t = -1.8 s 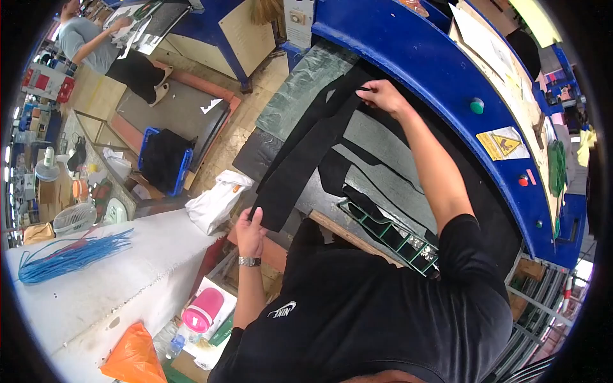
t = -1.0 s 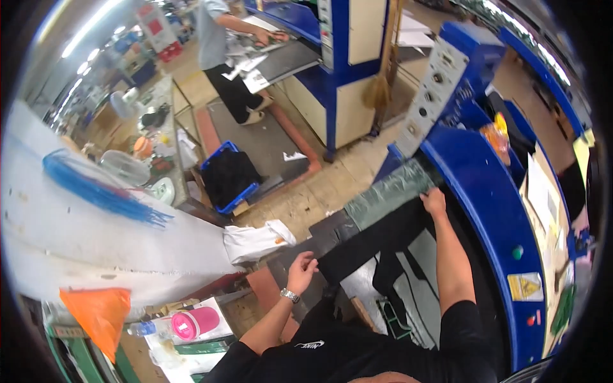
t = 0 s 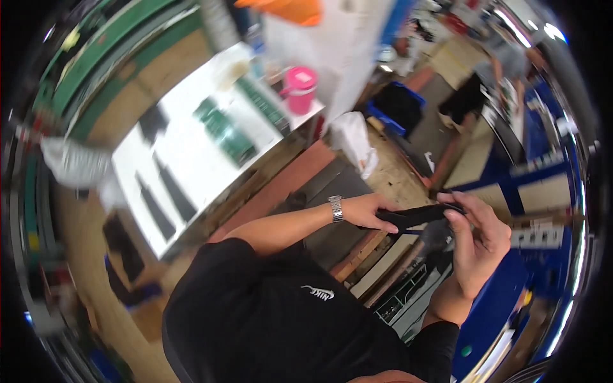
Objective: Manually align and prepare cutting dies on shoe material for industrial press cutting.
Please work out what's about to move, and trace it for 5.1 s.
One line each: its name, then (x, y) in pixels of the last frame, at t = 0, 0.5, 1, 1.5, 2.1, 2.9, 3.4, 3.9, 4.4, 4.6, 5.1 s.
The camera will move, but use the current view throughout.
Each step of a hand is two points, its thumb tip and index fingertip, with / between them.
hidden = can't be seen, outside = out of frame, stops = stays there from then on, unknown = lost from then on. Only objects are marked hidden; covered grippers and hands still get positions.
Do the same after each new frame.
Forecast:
long tapered black fabric piece: (417, 216) (215, 173) (173, 184) (169, 186) hidden hidden hidden hidden hidden hidden hidden
green ladder-shaped cutting die: hidden hidden hidden hidden (365, 378) (365, 378) (365, 378) (361, 362) (366, 368) (347, 380) (324, 377)
large black fabric sheet: (426, 297) (426, 297) (426, 297) (426, 297) (426, 297) (426, 297) outside (328, 382) (340, 376) stops
sliding cutting board with wooden edge: (412, 297) (412, 297) (412, 297) (412, 297) (412, 297) (323, 346) (320, 325) stops
left hand: (396, 231)/(401, 221) (243, 222)/(247, 220) (198, 219)/(202, 219) (189, 233)/(193, 237) (260, 191)/(251, 202) (394, 335)/(386, 327) (410, 308)/(425, 294) (416, 313)/(419, 299) (410, 319)/(413, 307) (384, 343)/(386, 334) (362, 336)/(370, 329)
right hand: (448, 210)/(456, 196) (190, 102)/(191, 95) (152, 145)/(154, 142) (200, 222)/(190, 210) (313, 309)/(324, 309) (279, 362)/(272, 366) outside outside outside outside outside

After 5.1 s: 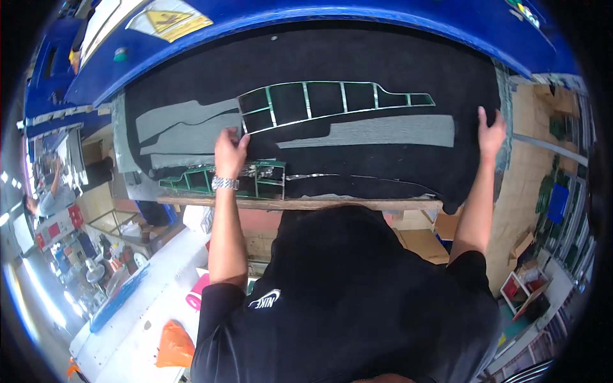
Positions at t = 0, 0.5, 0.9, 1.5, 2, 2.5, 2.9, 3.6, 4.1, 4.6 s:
green ladder-shaped cutting die: (235, 180) (235, 180) (235, 180) (235, 180) (235, 180) (229, 185) (223, 180) (278, 189) (290, 202) (298, 189)
large black fabric sheet: (316, 105) (329, 110) (330, 110) (328, 116) (315, 120) (296, 117) (296, 117) (296, 117) (313, 117) (326, 105)
left hand: (247, 133)/(236, 132) (252, 136)/(233, 146) (253, 146)/(233, 152) (257, 153)/(241, 134) (256, 168)/(242, 150) (223, 186)/(212, 170) (209, 201)/(201, 193) (229, 157)/(221, 146) (253, 169)/(239, 152) (248, 155)/(231, 135)
right hand: (478, 111)/(496, 115) (492, 122)/(498, 133) (501, 141)/(502, 146) (455, 136)/(464, 128) (389, 183)/(390, 173) (286, 190)/(282, 174) (272, 194)/(265, 180) (332, 212)/(325, 190) (350, 225)/(341, 204) (355, 211)/(351, 187)

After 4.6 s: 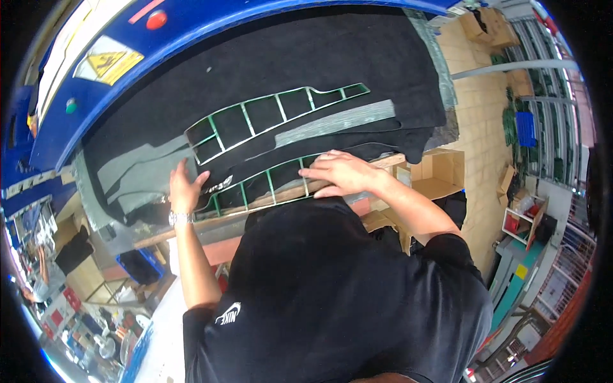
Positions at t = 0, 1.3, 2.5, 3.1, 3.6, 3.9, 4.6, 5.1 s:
green ladder-shaped cutting die: (270, 113) (270, 113) (270, 113) (273, 114) (276, 115) (274, 119) (277, 123) (277, 123)
large black fabric sheet: (263, 105) (269, 118) (266, 112) stops
left hand: (205, 174)/(185, 160) (211, 64)/(193, 69) (197, 120)/(187, 108) (214, 167)/(203, 162) (214, 169)/(206, 163) (214, 170)/(205, 164) (225, 225)/(211, 191) (218, 225)/(207, 196)
right hand: (320, 191)/(308, 170) (312, 23)/(314, 10) (377, 77)/(379, 60) (369, 101)/(370, 92) (371, 103)/(373, 95) (369, 105)/(371, 97) (353, 141)/(356, 132) (297, 202)/(284, 159)

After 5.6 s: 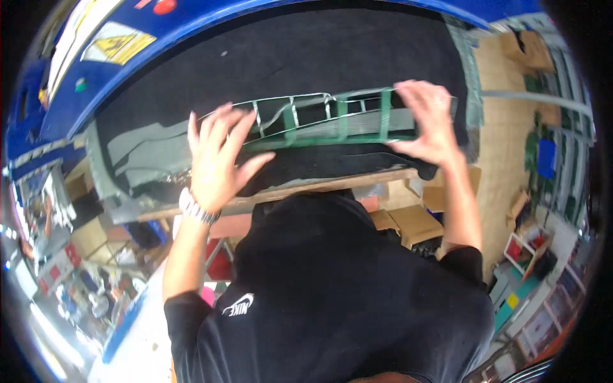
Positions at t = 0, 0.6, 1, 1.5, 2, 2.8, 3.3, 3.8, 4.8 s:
green ladder-shaped cutting die: (340, 120) (344, 74) (348, 76) (359, 73) (365, 70) (331, 80) stops
sliding cutting board with wooden edge: (283, 105) (283, 105) (283, 105) (283, 105) (283, 105) (261, 55) (264, 48) (260, 44) (262, 117)
left hand: (262, 156)/(250, 115) (259, 112)/(244, 96) (252, 111)/(243, 99) (245, 110)/(237, 98) (249, 109)/(238, 91) (262, 102)/(255, 91) (259, 86)/(252, 71) (256, 83)/(249, 69) (199, 127)/(207, 129)
right hand: (395, 141)/(396, 86) (398, 90)/(391, 49) (395, 95)/(387, 55) (421, 101)/(430, 75) (424, 97)/(432, 77) outside (346, 70)/(349, 53) (347, 63)/(351, 52) (251, 106)/(255, 110)

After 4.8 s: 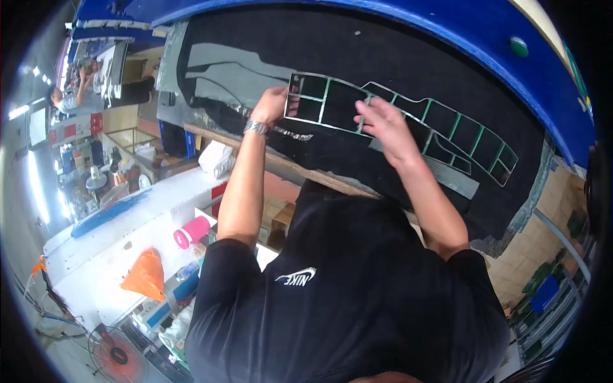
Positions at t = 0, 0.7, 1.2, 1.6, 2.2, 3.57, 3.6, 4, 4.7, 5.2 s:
green ladder-shaped cutting die: (369, 117) (377, 140) (377, 131) stops
green ladder-shaped cutting die: (448, 126) (448, 126) (448, 126) (448, 126) (438, 124) (465, 100) (452, 91) (449, 93) stops
long tapered black fabric piece: hidden (171, 116) (173, 143) (241, 125) (248, 115) (248, 115) (248, 115) (248, 115) (248, 115) (254, 128)
long tapered black fabric piece: hidden hidden hidden hidden hidden (360, 126) (351, 129) (260, 106) (252, 124) (257, 123)
left hand: (292, 88)/(297, 93) (161, 117)/(159, 102) (138, 145)/(140, 124) (213, 162)/(216, 156) (264, 119)/(265, 111) (353, 108)/(353, 95) (361, 110)/(359, 96) (299, 168)/(301, 118) (220, 164)/(223, 160) (229, 162)/(231, 159)
right hand: (358, 105)/(357, 108) (346, 128)/(366, 131) (248, 151)/(255, 147) (295, 70)/(303, 74) (446, 146)/(452, 113) (441, 109)/(442, 65) (421, 120)/(415, 63) (232, 69)/(224, 59) (301, 47)/(307, 51) (302, 48)/(313, 47)

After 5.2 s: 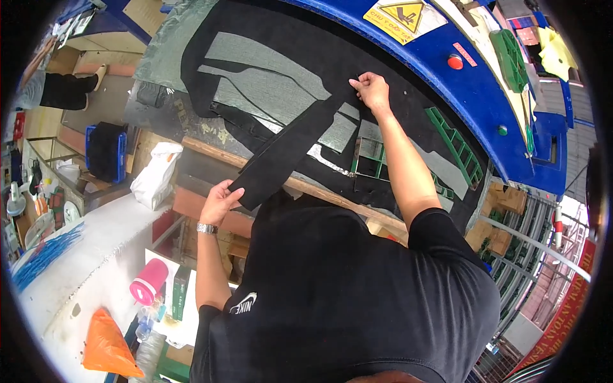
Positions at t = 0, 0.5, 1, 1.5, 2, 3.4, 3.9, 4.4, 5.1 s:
green ladder-shaped cutting die: (385, 165) (385, 165) (385, 165) (385, 165) (385, 165) (385, 165) (385, 165) (388, 157) (274, 209)
green ladder-shaped cutting die: (456, 146) (456, 146) (456, 146) (456, 146) (456, 146) (456, 146) (456, 146) (456, 146) (444, 154)
sliding cutting board with wooden edge: (335, 117) (335, 117) (335, 117) (335, 117) hidden (365, 111) (382, 133) (356, 127) (356, 127)
long tapered black fabric piece: (287, 151) (296, 140) (324, 133) (252, 220) (268, 324) hidden hidden hidden hidden
long tapered black fabric piece: (289, 146) (297, 136) (326, 121) (249, 218) (268, 325) hidden hidden hidden hidden
left hand: (242, 190)/(242, 185) (244, 157)/(239, 149) (306, 169)/(297, 157) (274, 262)/(271, 255) (303, 296)/(301, 294) (247, 286)/(245, 283) (388, 170)/(398, 142) (384, 178)/(399, 149) (318, 226)/(283, 206)
right hand: (349, 81)/(358, 83) (357, 73)/(366, 72) (391, 25)/(397, 14) (188, 99)/(191, 92) (227, 356)/(222, 354) (408, 181)/(416, 174) (400, 202)/(410, 192) (450, 175)/(456, 165) (436, 164)/(446, 142)

